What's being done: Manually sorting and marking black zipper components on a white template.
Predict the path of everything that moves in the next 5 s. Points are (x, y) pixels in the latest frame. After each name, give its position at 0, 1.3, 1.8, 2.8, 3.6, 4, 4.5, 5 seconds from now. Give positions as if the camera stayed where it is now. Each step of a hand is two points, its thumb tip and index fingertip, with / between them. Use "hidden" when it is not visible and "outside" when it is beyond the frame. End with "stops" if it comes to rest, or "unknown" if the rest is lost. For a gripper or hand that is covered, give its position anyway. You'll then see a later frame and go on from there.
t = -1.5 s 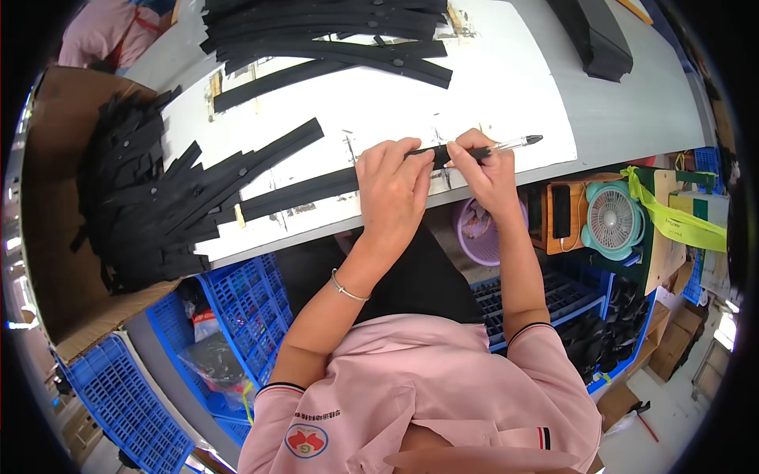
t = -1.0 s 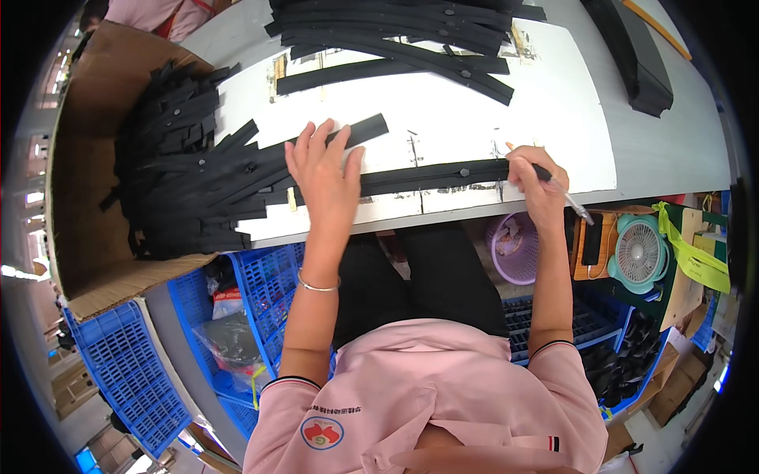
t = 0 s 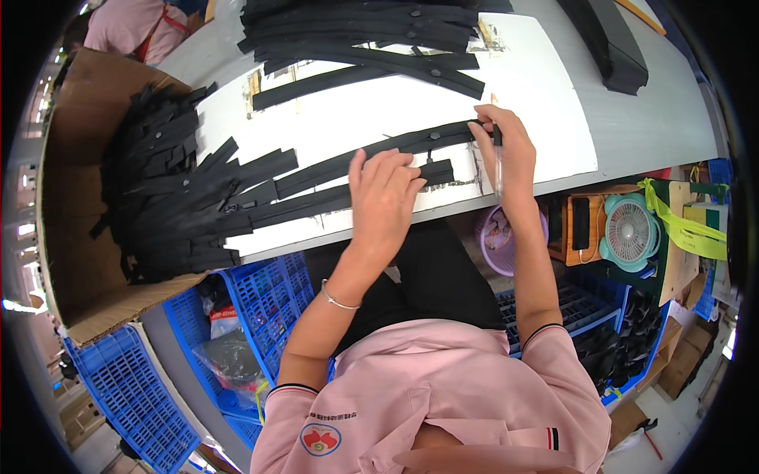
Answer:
clear pen with black grip: (498, 154) (527, 205) (518, 207) (379, 172) (403, 176) (455, 152) (449, 156) (452, 161)
black zipper: (370, 152) (374, 117) stops
black zipper: (332, 199) (392, 177) (384, 180) (391, 176) (368, 185) (387, 180) (384, 179) (393, 178)
left hand: (416, 182)/(414, 175) (354, 225)/(328, 193) (356, 226)/(318, 196) (360, 226)/(321, 196) (361, 227)/(321, 197) (357, 227)/(317, 198) (376, 221)/(344, 189) (391, 189)/(387, 182)
right hand: (466, 133)/(477, 117) (517, 181)/(519, 165) (502, 170)/(499, 151) (337, 178)/(339, 176) (349, 185)/(350, 182) (406, 155)/(414, 162) (399, 156)/(411, 163) (406, 166)/(413, 174)

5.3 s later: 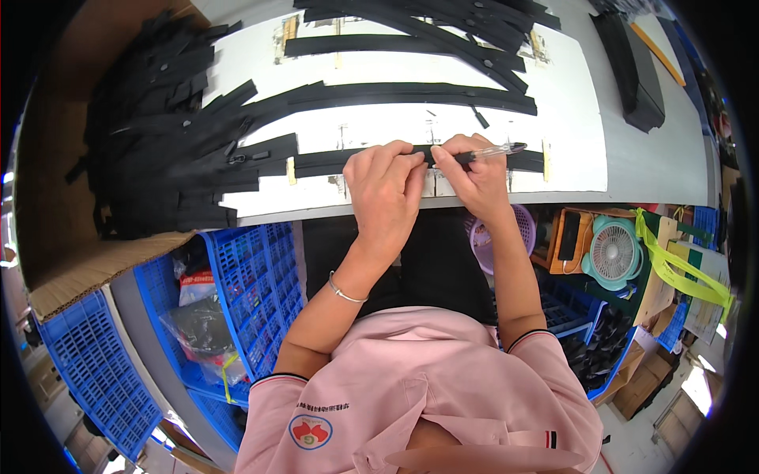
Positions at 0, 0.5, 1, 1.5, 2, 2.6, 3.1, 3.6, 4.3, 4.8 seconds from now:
clear pen with black grip: (482, 154) (567, 164) (548, 163) (548, 166) (566, 171) (575, 168) (567, 164) (563, 190) (529, 212) (540, 210)
black zipper: (423, 156) (426, 157) (415, 160) (415, 160) (420, 160) (421, 107) stops
black zipper: hidden hidden hidden hidden (214, 163) (214, 163) (217, 152) (398, 123) (433, 149) (420, 154)
left hand: (420, 168)/(418, 159) (412, 169)/(411, 161) (490, 164)/(492, 154) unknown
right hand: (433, 150)/(439, 160) (530, 142)/(529, 142) (512, 148)/(513, 151) (513, 158)/(513, 164) (532, 157)/(530, 165) (542, 151)/(537, 154) (531, 146)/(528, 153) (531, 150)/(528, 143) (520, 182)/(533, 163) (536, 180)/(541, 161)

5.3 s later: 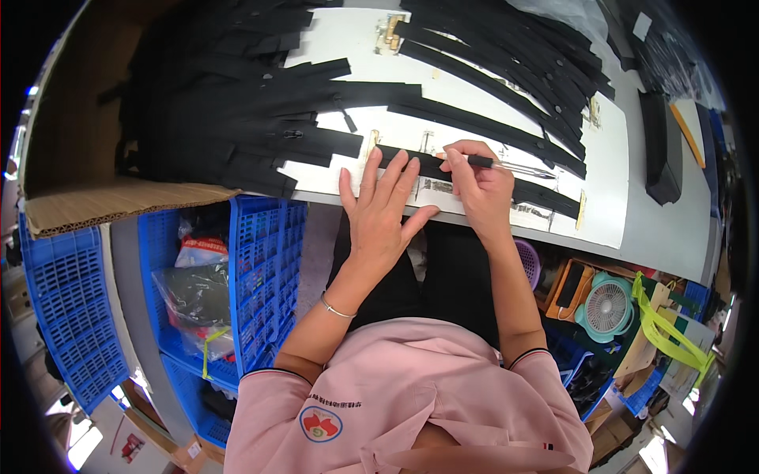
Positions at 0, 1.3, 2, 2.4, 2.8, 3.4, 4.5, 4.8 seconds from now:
clear pen with black grip: (496, 165) (461, 165) (535, 175) (530, 178) (524, 178) (590, 196) (574, 196) (579, 207)
black zipper: (492, 181) (488, 179) (471, 176) (480, 177) (480, 177) (486, 178) (477, 177) (474, 177)
left hand: (429, 209)/(414, 163) (422, 211)/(400, 167) (417, 211)/(396, 168) (473, 190)/(476, 175) (470, 186)/(472, 179) (469, 185)/(471, 176) (534, 197)/(537, 185) (380, 110)/(382, 89)
right hand: (497, 171)/(487, 163) (421, 169)/(421, 169) (498, 163)/(498, 167) (495, 162)/(494, 168) (490, 175)/(492, 183) (564, 181)/(557, 185) (550, 190)/(545, 198) (553, 182)/(553, 179)

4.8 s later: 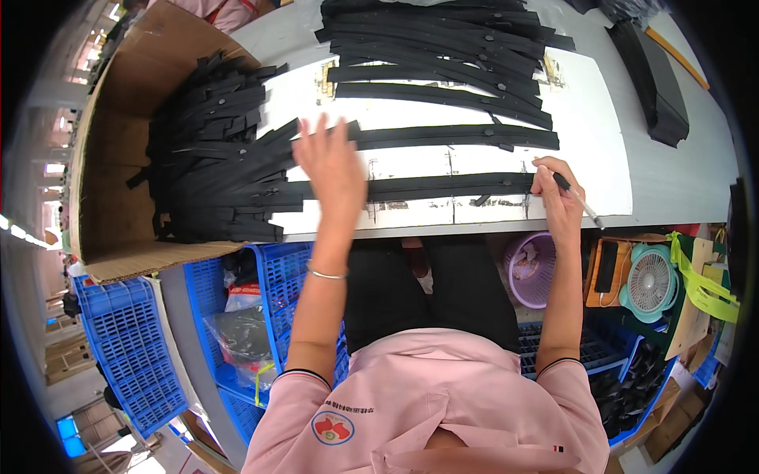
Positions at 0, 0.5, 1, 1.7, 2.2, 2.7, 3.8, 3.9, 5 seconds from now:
clear pen with black grip: (569, 192) (530, 152) (505, 235) (560, 233) (446, 168) (430, 172) (508, 171) (506, 171) (496, 179)
black zipper: (445, 186) (443, 127) (453, 111) stops
black zipper: (273, 164) (273, 164) (394, 184) (439, 185) (439, 185) (428, 187) (433, 185) (433, 185) (447, 183)
left hand: (349, 144)/(346, 125) (356, 155)/(353, 157) (471, 212)/(475, 185) (392, 224)/(361, 187) (399, 223)/(367, 183) (402, 225)/(369, 184) unknown
right hand: (534, 172)/(535, 168) (498, 142)/(523, 122) (491, 210)/(500, 197) (550, 203)/(552, 193) (399, 168)/(399, 169) (390, 174)/(394, 172) (471, 165)/(471, 170) (469, 165)/(470, 170) (461, 180)/(466, 187)

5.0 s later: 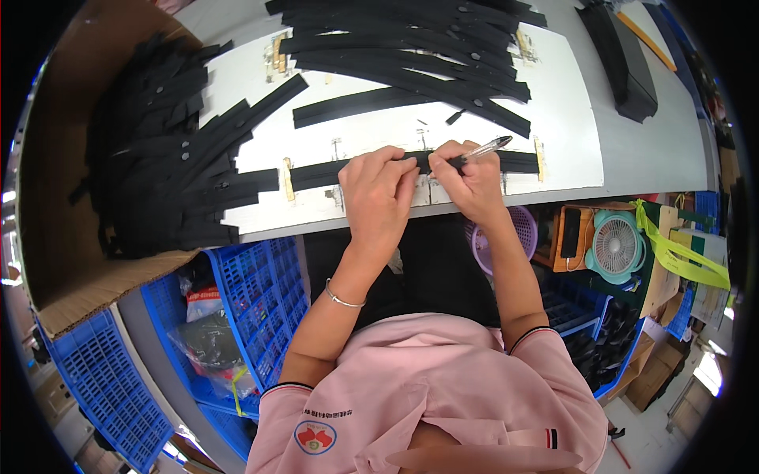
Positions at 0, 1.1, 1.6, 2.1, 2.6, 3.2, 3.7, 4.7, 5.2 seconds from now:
clear pen with black grip: (471, 155) (538, 159) (535, 158) (558, 166) (558, 164) (495, 208) (443, 88) (526, 213) (536, 211)
black zipper: (379, 100) (379, 100) (379, 100) (379, 100) (379, 100) (379, 100) (408, 54) hidden hidden
black zipper: (417, 85) (417, 85) (417, 85) (410, 75) (405, 58) stops
black zipper: (421, 162) (409, 168) (409, 166) (406, 61) (418, 58) hidden hidden hidden hidden
black zipper: (223, 140) (223, 140) (223, 140) (223, 140) (208, 141) (358, 159) (316, 178) (419, 166) (408, 170)
left hand: (412, 172)/(412, 164) (483, 168)/(486, 161) (481, 168)/(483, 159) (481, 105)/(459, 57) (249, 121)/(246, 111) (407, 162)/(411, 144) (366, 182)/(366, 171) (397, 200)/(382, 167) (357, 208)/(332, 173)
right hand: (433, 158)/(438, 165) (508, 146)/(506, 151) (505, 155)/(503, 164) (528, 153)/(521, 159) (526, 148)/(518, 154) (485, 169)/(489, 148) (436, 82)/(425, 60) (516, 183)/(522, 165) (519, 175)/(524, 153)

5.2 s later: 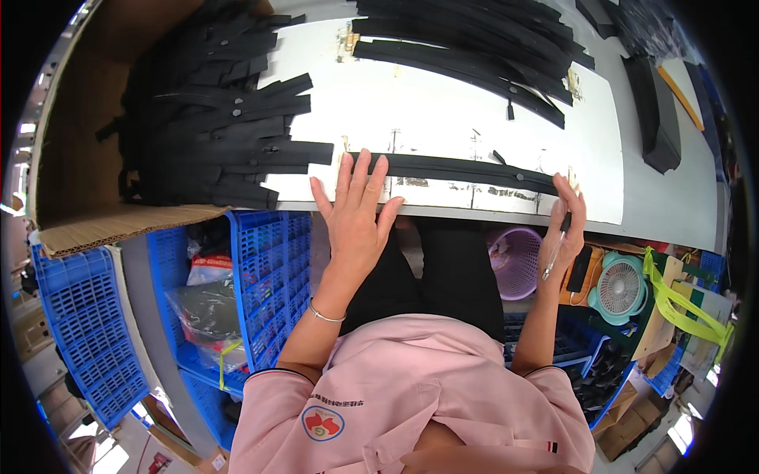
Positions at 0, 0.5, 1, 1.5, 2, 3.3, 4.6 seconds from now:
clear pen with black grip: (561, 235) (451, 152) (452, 156) (445, 161) (518, 168) (517, 174) (572, 183)
black zipper: (460, 171) (463, 170) (464, 170) (464, 171) hidden (471, 168) (479, 171)
right hand: (551, 198)/(559, 179) (411, 150)/(412, 149) (411, 150)/(413, 152) (403, 163)/(406, 169) (474, 155)/(467, 162) (481, 166)/(481, 175) (548, 168)/(540, 173)

